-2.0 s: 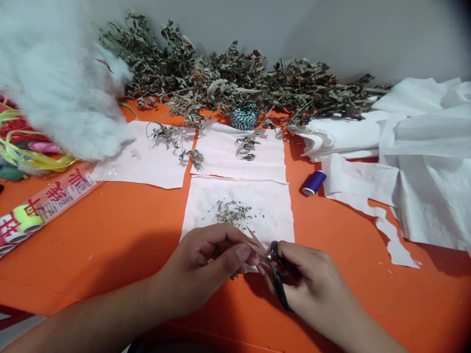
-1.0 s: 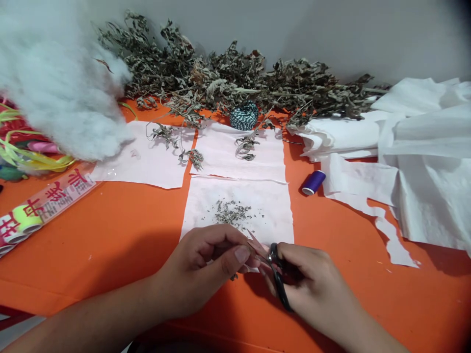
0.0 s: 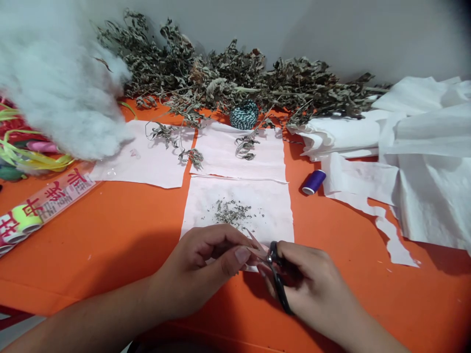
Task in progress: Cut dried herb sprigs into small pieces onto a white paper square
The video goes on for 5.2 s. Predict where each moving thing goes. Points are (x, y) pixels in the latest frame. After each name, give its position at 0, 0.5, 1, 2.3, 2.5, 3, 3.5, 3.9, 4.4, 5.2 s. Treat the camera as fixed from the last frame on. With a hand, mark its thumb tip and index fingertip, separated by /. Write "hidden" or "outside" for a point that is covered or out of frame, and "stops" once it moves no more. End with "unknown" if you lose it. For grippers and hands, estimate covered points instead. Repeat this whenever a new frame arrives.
black-handled scissors: (270, 263) (269, 262) (269, 263) (269, 261) (270, 261) (270, 262) (271, 261) (281, 258) (326, 234) (314, 234)
dried herb sprig: hidden hidden hidden hidden hidden hidden hidden (219, 287) (211, 295) (201, 275)
left hand: (252, 249)/(268, 258) (252, 246)/(267, 255) (253, 248)/(270, 255) (253, 247)/(269, 255) (253, 246)/(268, 253) (253, 248)/(268, 256) (253, 246)/(268, 252) (256, 246)/(257, 252) (252, 244)/(248, 258) (224, 215)/(225, 232)
right hand: (266, 271)/(284, 282) (265, 270)/(285, 282) (267, 270)/(289, 282) (266, 269)/(279, 279) (266, 268)/(280, 279) (270, 270)/(290, 284) (265, 267)/(291, 284) (266, 264)/(277, 262) (298, 233)/(311, 235) (304, 229)/(318, 218)

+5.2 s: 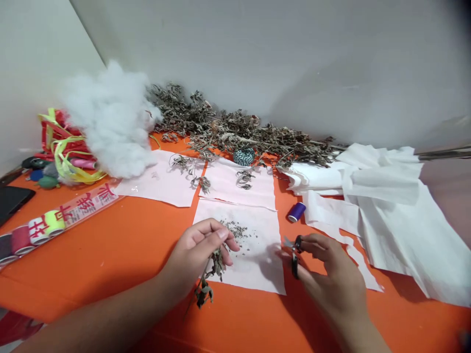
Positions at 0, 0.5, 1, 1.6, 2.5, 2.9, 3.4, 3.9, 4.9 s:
black-handled scissors: (294, 252) (284, 264) (260, 273) (260, 275) (260, 279) stops
dried herb sprig: (210, 274) (210, 275) (222, 287) (224, 288) (223, 290) (223, 290) stops
left hand: (229, 229)/(229, 242) (231, 230)/(230, 244) (250, 251)/(249, 261) (254, 253)/(253, 264) stops
right hand: (287, 248)/(297, 240) (265, 270)/(274, 259) (250, 281)/(251, 267) (251, 280)/(250, 272) (255, 289)/(253, 291) (257, 289)/(253, 289) (257, 288)/(255, 291) (255, 287)/(252, 288) (258, 289)/(255, 291)

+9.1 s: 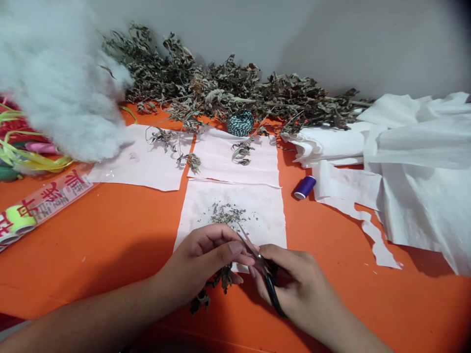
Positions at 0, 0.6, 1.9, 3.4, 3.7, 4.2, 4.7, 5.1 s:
black-handled scissors: (262, 263) (262, 263) (261, 264) (261, 266) (263, 277) (263, 273) stops
dried herb sprig: (215, 283) (216, 282) (216, 280) (224, 275) (210, 256) (212, 257) (212, 256) (214, 260)
left hand: (248, 242)/(253, 250) (249, 242)/(253, 250) (249, 241)/(254, 250) (246, 242)/(250, 253) (244, 248)/(251, 260) (245, 250)/(253, 259) (246, 251)/(254, 258) (240, 255)/(253, 256)
right hand: (256, 272)/(257, 280) (256, 271)/(252, 278) (254, 273)/(253, 278) (258, 282)/(254, 285) (261, 297)/(260, 298) (261, 288)/(254, 292) (262, 286)/(261, 292) (257, 283)/(252, 287)

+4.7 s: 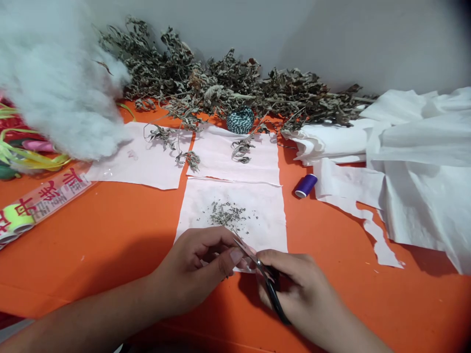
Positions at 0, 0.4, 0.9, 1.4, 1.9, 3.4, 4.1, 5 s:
dried herb sprig: (211, 256) (213, 260) (206, 292) (211, 260) (209, 259) (218, 292) stops
left hand: (245, 251)/(254, 257) (240, 254)/(253, 255) (246, 251)/(248, 263) (242, 253)/(249, 267) (241, 252)/(248, 265) (246, 258)/(246, 264) (245, 257)/(248, 266) (246, 254)/(246, 260)
right hand: (262, 285)/(261, 291) (257, 282)/(251, 287) (255, 280)/(252, 288) (261, 283)/(258, 291) (253, 279)/(249, 277) (256, 277)/(249, 276) (261, 279)/(253, 278) (261, 281)/(250, 276)

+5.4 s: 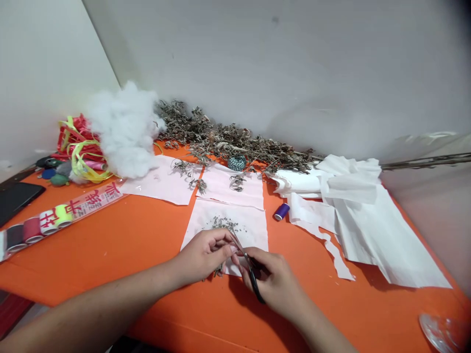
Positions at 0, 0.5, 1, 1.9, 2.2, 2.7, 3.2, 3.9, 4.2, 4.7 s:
black-handled scissors: (248, 261) (247, 235) (241, 221) (240, 231) (241, 234) (243, 244) (239, 248) stops
dried herb sprig: (217, 271) (217, 242) (213, 232) (209, 223) (207, 240) (209, 236) (208, 239) hidden hidden hidden
left hand: (237, 246)/(237, 253) (236, 222)/(234, 227) (231, 212)/(232, 215) (225, 225)/(228, 228) (227, 223)/(225, 225) (227, 232)/(229, 237) (225, 238)/(226, 244) (224, 235)/(225, 238) (223, 231)/(222, 247) (223, 234)/(226, 246)
right hand: (246, 272)/(239, 269) (242, 244)/(240, 241) (243, 228)/(244, 229) (239, 233)/(236, 229) (238, 236)/(235, 233) (242, 246)/(239, 247) (240, 251)/(237, 253) (243, 254)/(234, 251) stops

